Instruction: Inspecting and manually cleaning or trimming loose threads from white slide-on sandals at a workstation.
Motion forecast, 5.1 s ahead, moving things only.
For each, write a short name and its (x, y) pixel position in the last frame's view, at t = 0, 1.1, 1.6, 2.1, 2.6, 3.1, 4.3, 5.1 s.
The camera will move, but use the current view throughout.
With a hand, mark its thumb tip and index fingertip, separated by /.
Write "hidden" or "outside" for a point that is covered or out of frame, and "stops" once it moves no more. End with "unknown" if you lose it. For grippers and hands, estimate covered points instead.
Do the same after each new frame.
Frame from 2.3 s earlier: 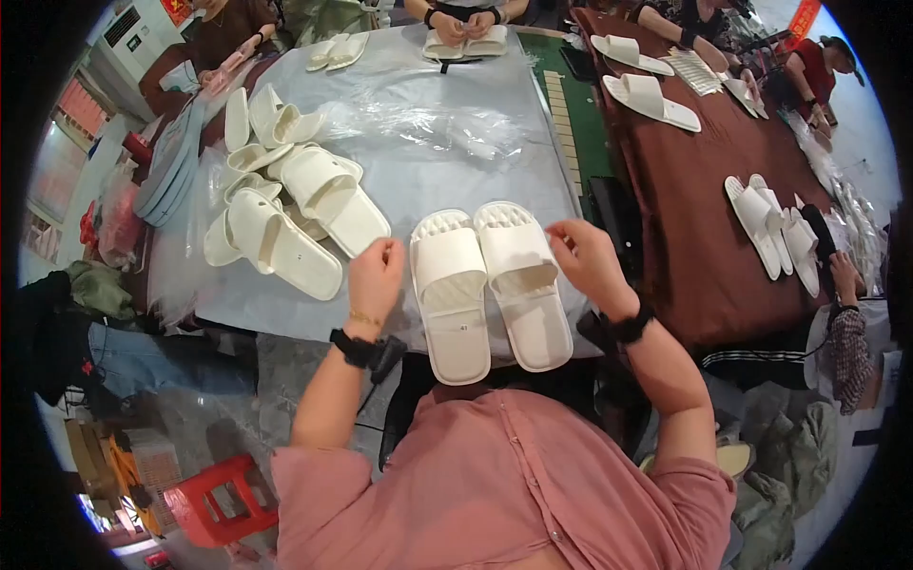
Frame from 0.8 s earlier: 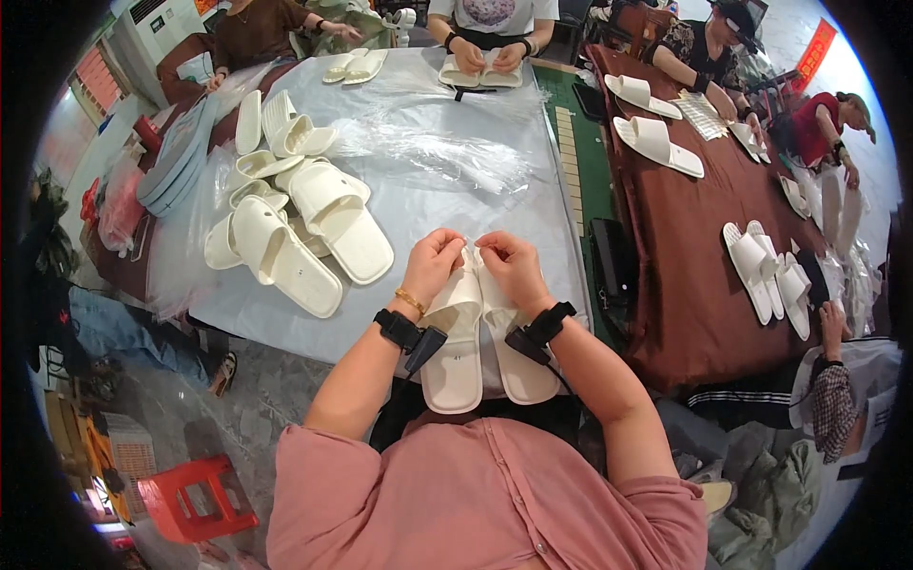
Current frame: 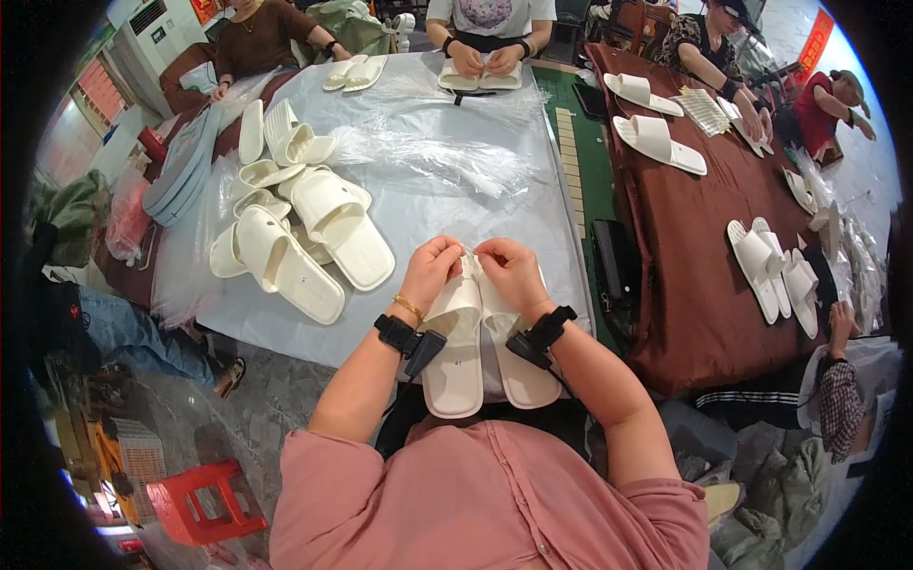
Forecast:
white slide sandal: (454, 336) (463, 337) (243, 192) (272, 242) stops
white slide sandal: (515, 333) (519, 331) (286, 134) (277, 188) stops
white slide sandal: (752, 271) (752, 271) (752, 271) (754, 265) (621, 245) (450, 294) (460, 316) (461, 289)
white slide sandal: (772, 265) (772, 265) (772, 265) (780, 268) (704, 253) (510, 255) (513, 303) (518, 296)
left hand: (458, 248)/(463, 253) (477, 249)/(475, 255) (193, 114)/(203, 101) (244, 192)/(221, 192) (384, 237)/(367, 203) (445, 295)/(418, 255) (473, 337)/(467, 319) (502, 282)/(485, 293)
right hand: (484, 258)/(479, 253) (489, 253)/(487, 254) (632, 238)/(627, 232) (741, 266)/(749, 262) (608, 271)/(607, 235) (534, 284)/(545, 249) (584, 316)/(600, 284) (730, 267)/(753, 262)

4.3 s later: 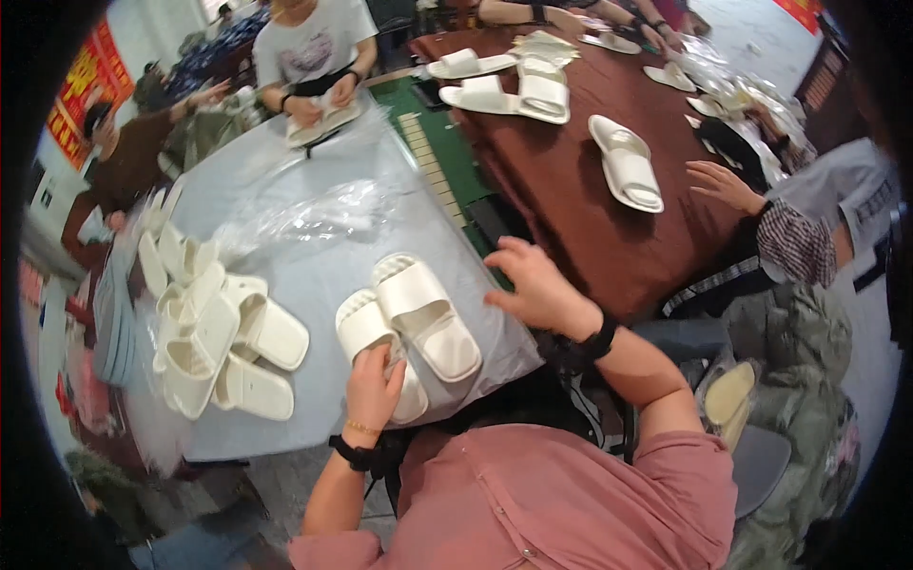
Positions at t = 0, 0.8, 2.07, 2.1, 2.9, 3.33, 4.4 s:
white slide sandal: (378, 353) (368, 330) hidden hidden hidden hidden hidden
white slide sandal: (631, 174) (630, 171) (614, 159) (614, 160) (396, 344) (384, 350) (375, 363)
white slide sandal: (616, 145) (621, 142) (619, 140) (619, 140) (439, 288) (434, 285) (432, 333)
left hand: (404, 364)/(392, 350) (408, 303)/(400, 318) (412, 347)/(409, 337) (411, 348)/(409, 338) (384, 349)/(398, 337) (371, 374)/(370, 353) (411, 329)/(387, 296)
right hand: (492, 298)/(493, 261) (626, 180)/(649, 163) (619, 186)/(621, 178) (618, 185)/(620, 178) (461, 296)/(463, 273) (464, 294)/(468, 245) (431, 244)/(417, 230)

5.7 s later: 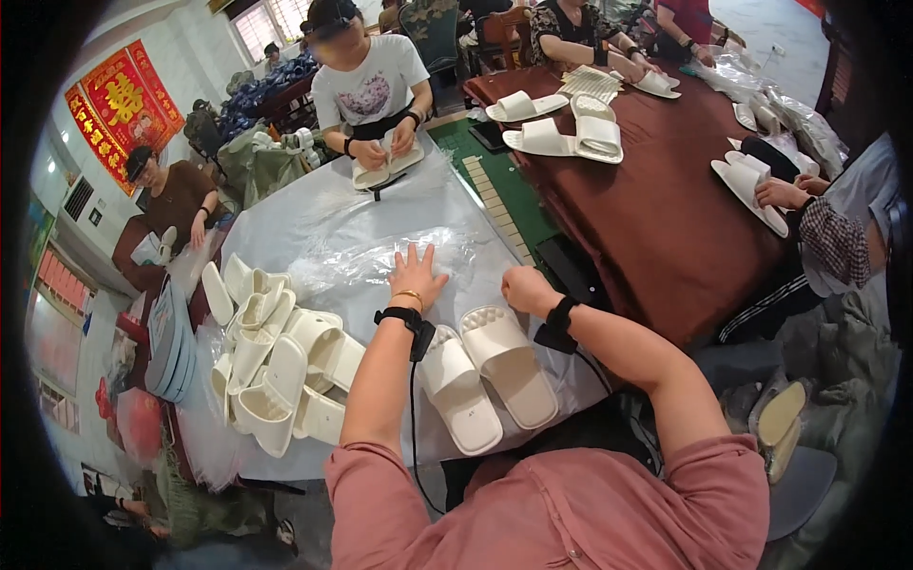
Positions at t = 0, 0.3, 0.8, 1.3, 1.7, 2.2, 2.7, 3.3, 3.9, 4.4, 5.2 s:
thin clear plastic tie: (496, 276) (561, 316) (624, 358) (548, 336) (511, 388) (512, 411) (524, 436) (523, 449) (515, 447) (488, 386) (492, 382)
left hand: (445, 279)/(429, 246) (448, 273)/(431, 245) (448, 271)/(433, 237) (478, 375)/(479, 369) (501, 407)/(502, 399) (483, 420)/(485, 410) (496, 454)/(499, 442) (498, 469)/(497, 460) (488, 466)/(487, 458) (469, 415)/(467, 405) (474, 408)/(470, 398)
right hand: (507, 287)/(506, 288) (579, 332)/(579, 334) (668, 374)/(666, 372) (599, 332)/(594, 323) (518, 399)/(519, 394) (539, 415)/(543, 410) (547, 420)/(551, 416) (551, 439)/(559, 432) (544, 440)/(554, 432) (518, 380)/(517, 375) (523, 379)/(517, 373)

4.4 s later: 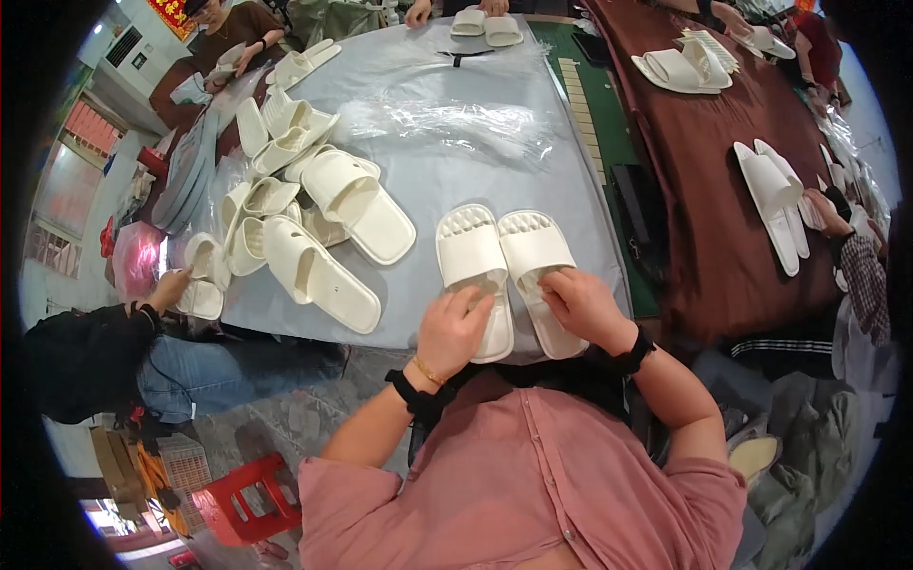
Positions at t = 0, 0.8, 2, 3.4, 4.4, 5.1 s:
thin clear plastic tie: (516, 289) (522, 286) (558, 233) (499, 214) (499, 216) (505, 221)
left hand: (485, 314)/(488, 302) (494, 307)/(494, 295) (507, 312)/(493, 272) (489, 207)/(492, 206) (488, 216)/(490, 212) (496, 222)/(494, 223)
right hand: (548, 295)/(549, 289) (554, 296)/(551, 288) (568, 218)/(574, 222) (512, 219)/(511, 215) (513, 223)/(510, 218) (516, 226)/(514, 224)

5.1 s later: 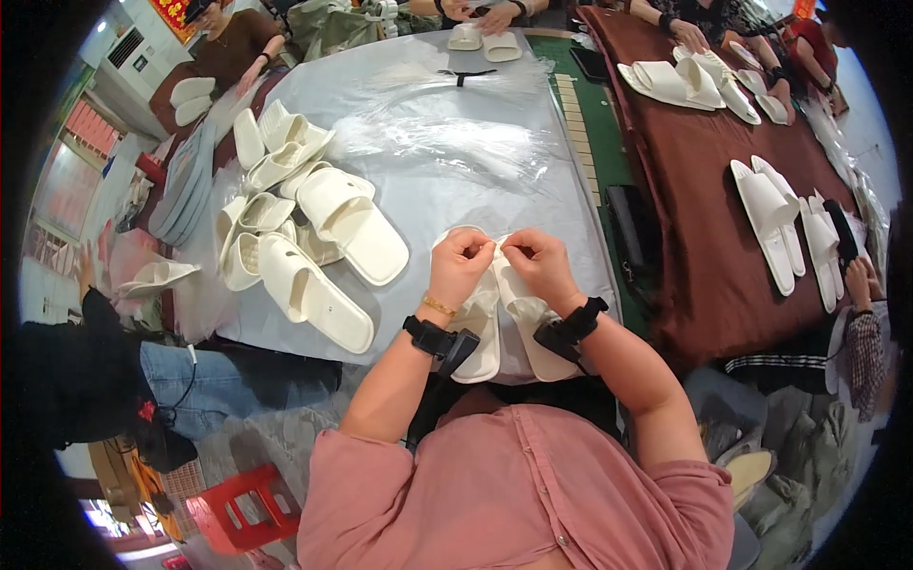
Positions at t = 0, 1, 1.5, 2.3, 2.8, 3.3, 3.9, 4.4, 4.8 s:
white slide sandal: (474, 311) (417, 291) (273, 186) (273, 186) (273, 186) (273, 186) (273, 186) hidden hidden
white slide sandal: (535, 313) (487, 257) (271, 150) hidden hidden hidden hidden hidden hidden
white slide sandal: (763, 227) (763, 227) (763, 227) (770, 220) (747, 213) (573, 264) (459, 295) (466, 296) (466, 296)
white slide sandal: (782, 211) (782, 211) (782, 211) (782, 211) (778, 211) (634, 237) (545, 274) (533, 283) (533, 283)
left hand: (489, 244)/(488, 245) (392, 162)/(397, 166) (288, 250)/(246, 239) (319, 257)/(295, 229) (351, 285)/(341, 262) (494, 330)/(485, 285) (456, 310)/(426, 274) (462, 310)/(434, 273) (461, 308)/(434, 273)
right hand: (509, 248)/(507, 246) (561, 229)/(554, 226) (585, 260)/(580, 258) (751, 219)/(753, 212) (751, 214)/(753, 203) (588, 279)/(598, 254) (555, 265)/(562, 235) (559, 224)/(558, 212) (559, 213)/(561, 203)

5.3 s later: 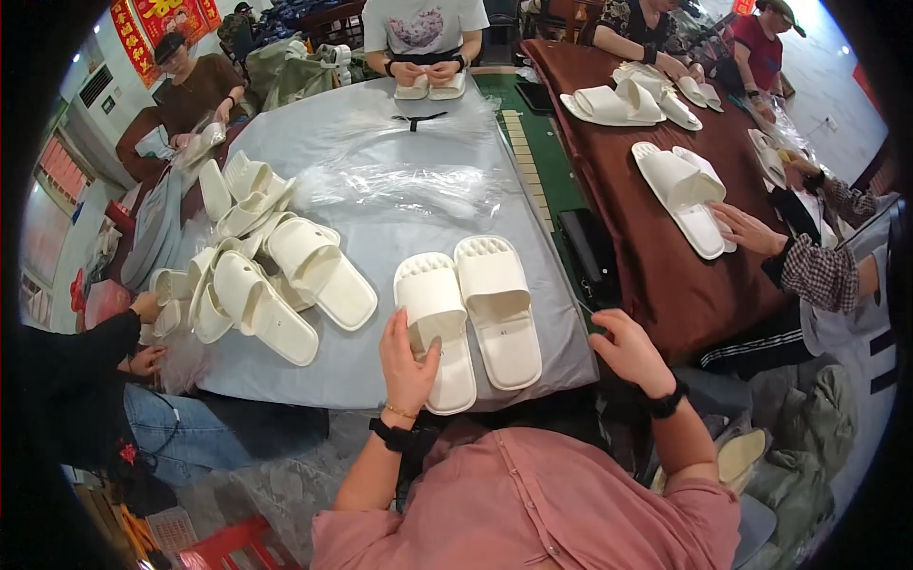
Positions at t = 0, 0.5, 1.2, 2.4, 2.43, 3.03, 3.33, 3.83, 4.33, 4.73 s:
white slide sandal: (435, 331) (434, 335) (431, 332) (355, 315) (327, 305) (218, 264) stops
white slide sandal: (498, 311) (498, 311) (498, 311) (416, 331) (395, 321) (280, 236) stops
white slide sandal: (678, 199) (678, 199) (678, 199) (678, 199) (678, 199) (678, 199) (678, 199) (673, 193) (643, 220) (481, 316)
white slide sandal: (703, 185) (703, 185) (703, 185) (703, 185) (703, 185) (703, 185) (703, 185) (710, 191) (682, 201) (539, 282)
thin clear plastic tie: (568, 292) (597, 320) (649, 285) (583, 328) (583, 329) (549, 356) (527, 353) (476, 433) (469, 431) (494, 440)
left hand: (435, 345)/(405, 313) (463, 296)/(455, 257) (444, 256)/(435, 232) (389, 319)/(375, 333) (363, 311)/(348, 326) (483, 350)/(482, 315) (505, 371)/(501, 375) (467, 446)/(462, 459) (464, 443)/(458, 459) (491, 448)/(481, 464)
right hand: (595, 338)/(598, 319) (637, 365)/(634, 354) (702, 363)/(699, 359) (590, 335)/(585, 334) (590, 335)/(584, 334) (557, 359)/(554, 358) (556, 355)/(549, 343) (682, 205)/(684, 196) (654, 217)/(650, 209) (494, 322)/(499, 284)

